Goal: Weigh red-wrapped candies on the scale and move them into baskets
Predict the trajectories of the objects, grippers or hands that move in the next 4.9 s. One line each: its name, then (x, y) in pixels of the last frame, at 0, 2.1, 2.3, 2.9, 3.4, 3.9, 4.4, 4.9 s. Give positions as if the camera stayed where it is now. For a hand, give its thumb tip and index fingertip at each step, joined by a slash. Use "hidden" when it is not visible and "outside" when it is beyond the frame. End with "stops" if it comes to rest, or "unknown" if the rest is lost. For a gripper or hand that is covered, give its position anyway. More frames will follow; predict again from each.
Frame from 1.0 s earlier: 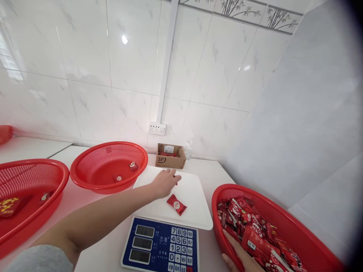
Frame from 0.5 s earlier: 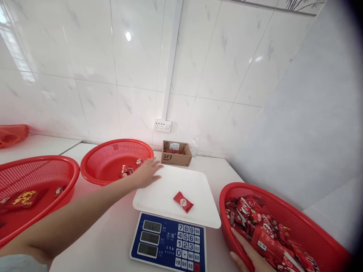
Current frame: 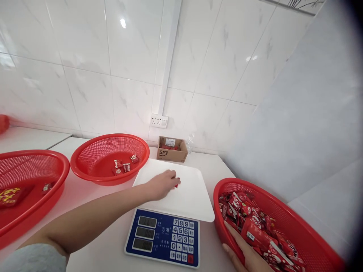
dark red candy packet: hidden (239, 217) (229, 198) (161, 184) stops
red candy with white round logo: hidden hidden hidden (188, 171) (176, 180) (175, 177) (173, 174) (173, 174)
bright red candy packet: hidden hidden hidden (187, 181) (180, 190) (177, 189) (183, 194) (167, 186)
right hand: (229, 244)/(224, 221) (235, 203)/(236, 201) (233, 188)/(230, 190) (186, 171)/(184, 168) (180, 183)/(178, 178) (175, 174)/(176, 163) (179, 199)/(175, 192) (160, 187)/(163, 175)

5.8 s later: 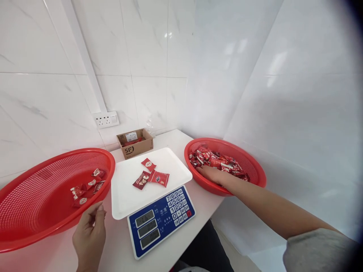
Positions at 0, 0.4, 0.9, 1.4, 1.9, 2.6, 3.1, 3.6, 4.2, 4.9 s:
bright red candy packet: (159, 178) (159, 178) (159, 178) (159, 178) (159, 178) (159, 178) (159, 178) (159, 188) (160, 191) (153, 191)
dark red candy packet: hidden hidden (199, 150) (158, 165) (157, 170) (155, 168) stops
pinkish red patterned packet: hidden hidden (206, 167) hidden hidden (172, 160) (170, 171) (162, 177) (167, 177) (165, 174)
right hand: (197, 175)/(197, 172) (199, 165)/(199, 162) (200, 148)/(197, 150) (161, 165)/(160, 162) (165, 168)/(162, 169) (172, 160)/(163, 156) (177, 173)/(167, 172) (171, 177)/(160, 174) (175, 182)/(166, 181) (156, 197)/(150, 187)

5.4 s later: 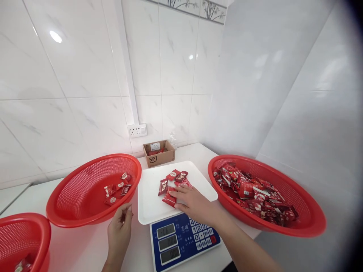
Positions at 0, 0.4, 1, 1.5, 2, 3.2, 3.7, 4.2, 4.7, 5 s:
bright red candy packet: (170, 198) (171, 198) (172, 200) (175, 196) (177, 192) (169, 192) (165, 187) (162, 189) (167, 190) (170, 191)
dark red candy packet: (181, 177) (181, 177) (181, 177) (181, 177) (181, 178) (180, 171) (174, 173) stops
pinkish red patterned packet: (186, 184) (187, 183) (193, 184) stops
right hand: (175, 204)/(168, 193) (176, 207)/(167, 194) (173, 200)/(167, 198) (164, 197)/(158, 191) (182, 180)/(177, 178) (168, 188)/(164, 179) (171, 183)/(169, 172) (160, 191)/(157, 179) (173, 198)/(162, 200) (175, 189)/(163, 185)

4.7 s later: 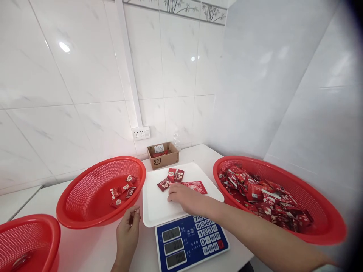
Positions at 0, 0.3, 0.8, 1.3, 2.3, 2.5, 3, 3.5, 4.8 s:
bright red candy packet: (172, 193) (175, 193) (177, 188) (177, 188) (177, 188) (177, 188) (177, 190) (177, 190) (179, 185)
left hand: (140, 210)/(140, 209) (140, 210)/(139, 208) (139, 209)/(138, 208) (135, 209)/(134, 207) (175, 194)/(171, 181) (179, 192)/(176, 181) (183, 196)/(178, 183) (184, 200)/(180, 185) (191, 188)/(182, 173)
right hand: (178, 200)/(167, 203) (180, 191)/(168, 188) (190, 189)/(186, 182) (212, 189)/(207, 179) (237, 206)/(227, 193) stops

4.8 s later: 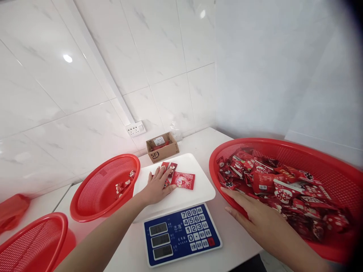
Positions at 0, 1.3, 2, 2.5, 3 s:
bright red candy packet: (168, 181) hidden hidden hidden (162, 198)
dark red candy packet: (172, 168) (174, 176) (174, 176) (173, 176) (175, 173)
pinkish red patterned packet: (184, 180) (181, 194) stops
left hand: (177, 185)/(172, 168) (179, 195)/(176, 170) unknown

